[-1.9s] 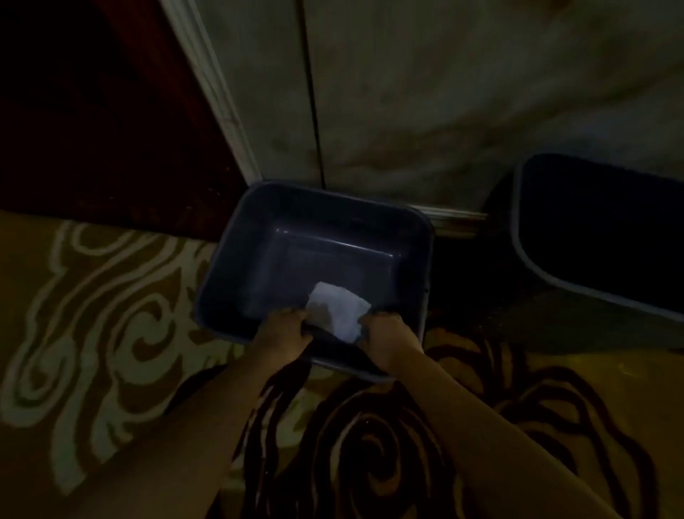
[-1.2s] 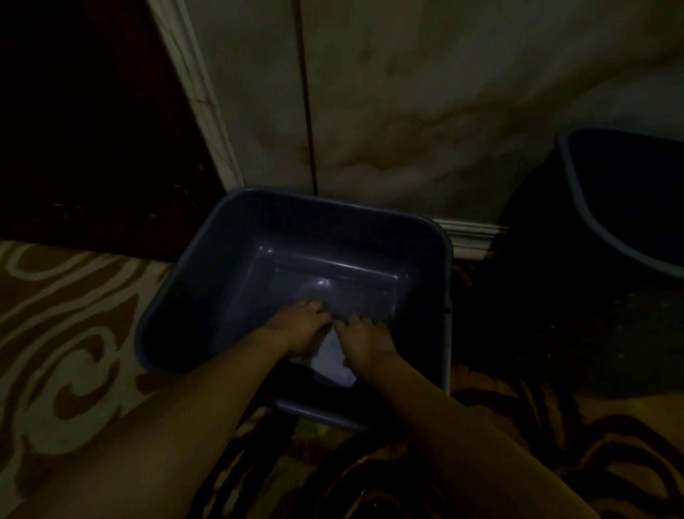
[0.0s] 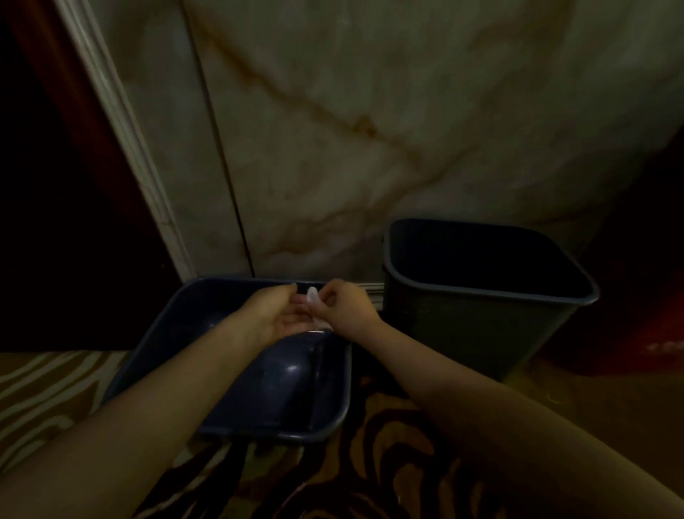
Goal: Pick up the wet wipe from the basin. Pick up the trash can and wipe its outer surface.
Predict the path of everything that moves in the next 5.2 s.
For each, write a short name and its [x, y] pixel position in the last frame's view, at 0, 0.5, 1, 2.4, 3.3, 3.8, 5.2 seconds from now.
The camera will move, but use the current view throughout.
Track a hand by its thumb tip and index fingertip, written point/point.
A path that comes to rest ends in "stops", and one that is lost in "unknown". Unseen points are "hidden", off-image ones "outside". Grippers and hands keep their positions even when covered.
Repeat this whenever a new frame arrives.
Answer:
white wet wipe: [315, 304] [407, 340] [530, 325] [582, 371] [569, 411] [504, 305] [584, 488]
gray plastic trash can: [481, 294] [481, 294] [449, 310] [461, 354] [478, 349] [516, 373] [501, 357]
left hand: [298, 288]/[311, 301] [422, 260]/[428, 254] [481, 285]/[476, 291] [445, 275]/[450, 282] [470, 280]/[464, 276] [499, 290]/[508, 303] [517, 293]/[519, 302]
right hand: [306, 290]/[320, 307] [406, 339]/[412, 340] [540, 321]/[538, 319] [584, 374]/[579, 371] [562, 409]/[558, 405] [514, 302]/[504, 298] [592, 490]/[586, 485]

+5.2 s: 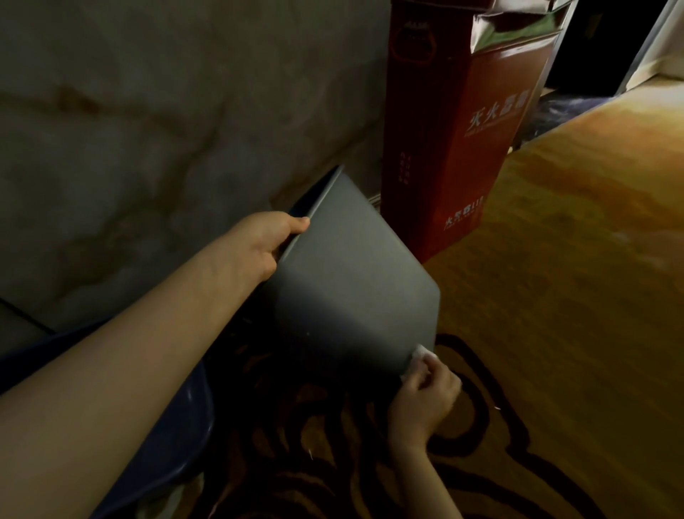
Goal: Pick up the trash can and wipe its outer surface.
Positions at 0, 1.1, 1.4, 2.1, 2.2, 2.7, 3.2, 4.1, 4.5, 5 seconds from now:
white wet wipe: [421, 356] [421, 353] [427, 364] [364, 207] [361, 178] [448, 301] [399, 218] [370, 230] [469, 319] [403, 262]
gray plastic trash can: [353, 284] [341, 288] [351, 291] [329, 278] [321, 282] [335, 290] [340, 303] [406, 307] [386, 276] [365, 295]
left hand: [312, 228]/[316, 235] [328, 163]/[321, 207] [359, 187]/[355, 207] [307, 199]/[316, 190] [314, 204]/[323, 194] [349, 227]/[364, 218] [341, 244]/[364, 229] [353, 193]/[364, 214] [353, 194]/[371, 210] [318, 222]/[334, 215]
right hand: [424, 356]/[423, 353] [413, 359]/[415, 354] [418, 371]/[422, 365] [360, 215]/[363, 204] [352, 184]/[353, 173] [459, 296]/[458, 299] [409, 209]/[405, 211] [376, 226]/[368, 223] [471, 321]/[470, 317] [405, 270]/[401, 262]

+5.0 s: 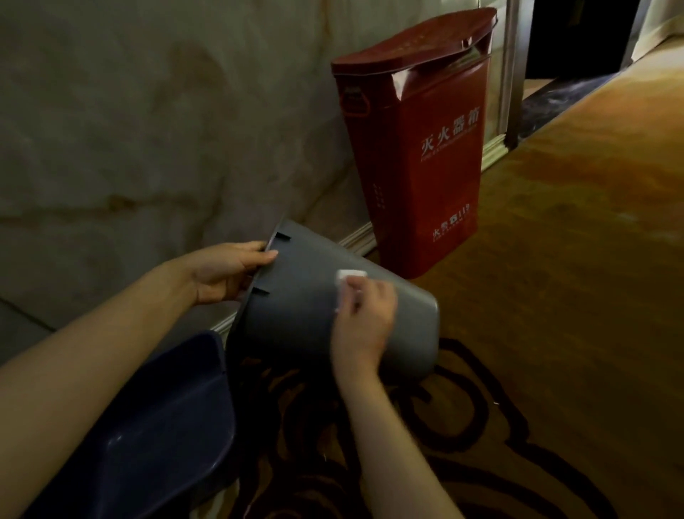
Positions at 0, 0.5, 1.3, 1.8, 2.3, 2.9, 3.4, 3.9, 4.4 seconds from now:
white wet wipe: [347, 280] [431, 331] [413, 301] [370, 271] [429, 315] [362, 292] [379, 315] [428, 351] [294, 309]
gray plastic trash can: [326, 310] [327, 311] [323, 318] [328, 326] [329, 330] [317, 332] [339, 319] [344, 322] [353, 334]
left hand: [279, 260]/[292, 252] [274, 260]/[287, 260] [268, 273]/[283, 277] [263, 288]/[283, 290] [269, 234]/[287, 273] [276, 247]/[283, 252] [292, 285]/[307, 298] [304, 294]/[315, 299] [289, 288]/[303, 302]
right hand: [349, 286]/[347, 280] [434, 327]/[435, 325] [417, 303]/[420, 299] [380, 270]/[379, 265] [438, 314]/[439, 312] [373, 293]/[373, 285] [385, 314]/[384, 311] [432, 350]/[432, 352] [292, 316]/[289, 314]

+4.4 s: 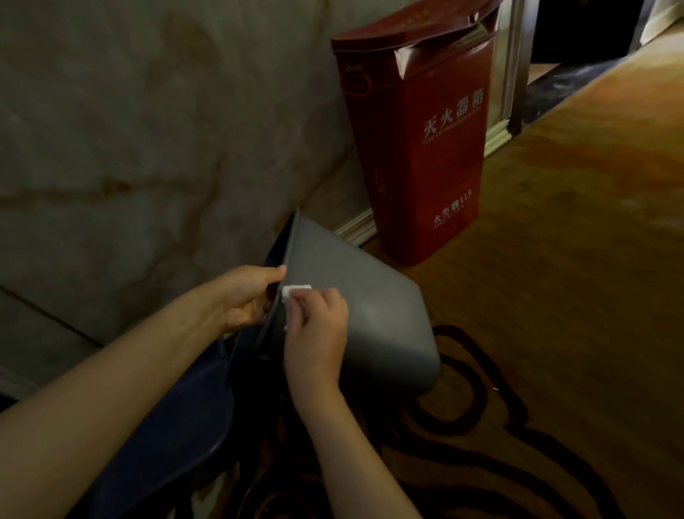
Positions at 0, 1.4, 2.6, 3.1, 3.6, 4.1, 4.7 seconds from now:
white wet wipe: [293, 292] [358, 274] [253, 351] [368, 302] [419, 282] [407, 294] [411, 255]
gray plastic trash can: [353, 319] [327, 316] [324, 336] [337, 327] [346, 332] [358, 321] [368, 330]
left hand: [288, 272]/[303, 286] [267, 282]/[281, 281] [250, 256]/[272, 279] [297, 243]/[314, 254] [299, 247]/[316, 255] [339, 225]/[352, 238] [360, 223]/[371, 242]
right hand: [291, 300]/[288, 297] [362, 275]/[363, 273] [253, 366]/[247, 359] [364, 308]/[363, 304] [422, 284]/[422, 275] [407, 299]/[408, 290] [414, 252]/[413, 245]

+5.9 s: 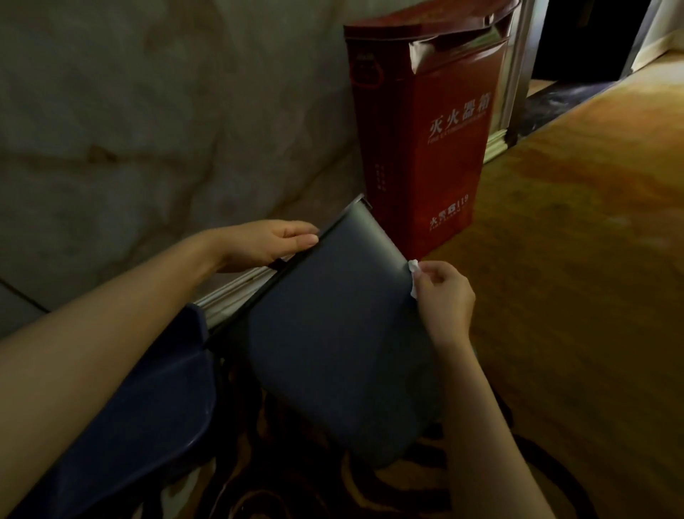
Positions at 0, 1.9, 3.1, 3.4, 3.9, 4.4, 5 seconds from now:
white wet wipe: [414, 272] [383, 279] [393, 261] [389, 281] [303, 265] [317, 236] [426, 285]
gray plastic trash can: [342, 332] [340, 282] [335, 299] [337, 296] [355, 301] [357, 304] [343, 302]
left hand: [319, 242]/[332, 251] [299, 202]/[313, 209] [287, 228]/[302, 237] [272, 200]/[292, 221] [280, 219]/[297, 232] [292, 221]/[309, 235] [283, 225]/[301, 233]
right hand: [421, 265]/[419, 260] [387, 292]/[389, 282] [399, 259]/[398, 257] [395, 274]/[393, 271] [303, 273]/[297, 269] [315, 239]/[309, 234] [432, 276]/[431, 271]

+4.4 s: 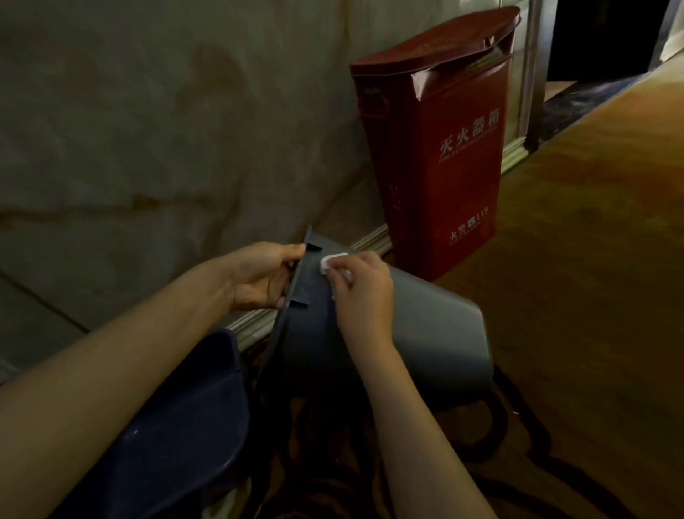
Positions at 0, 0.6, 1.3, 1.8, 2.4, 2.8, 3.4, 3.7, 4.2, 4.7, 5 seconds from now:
white wet wipe: [332, 263] [443, 304] [452, 315] [323, 272] [444, 312] [321, 292] [513, 349] [349, 273] [498, 338] [343, 277] [399, 282]
gray plastic trash can: [374, 326] [360, 325] [365, 321] [375, 324] [365, 320] [378, 320] [379, 318] [387, 325] [378, 326] [384, 333] [374, 333]
left hand: [308, 250]/[325, 263] [301, 255]/[317, 261] [309, 245]/[324, 253] [318, 247]/[333, 255] [314, 243]/[329, 250] [322, 241]/[334, 249] [315, 245]/[330, 251] [322, 245]/[337, 256] [316, 251]/[333, 260] [315, 259]/[326, 268] [307, 262]/[322, 271]
right hand: [331, 267]/[324, 262] [449, 295]/[448, 289] [459, 311]/[456, 304] [327, 268]/[314, 262] [451, 310]/[442, 304] [320, 307]/[314, 292] [519, 350]/[518, 344] [353, 281]/[348, 273] [504, 341]/[503, 339] [346, 284]/[340, 276] [408, 283]/[406, 274]

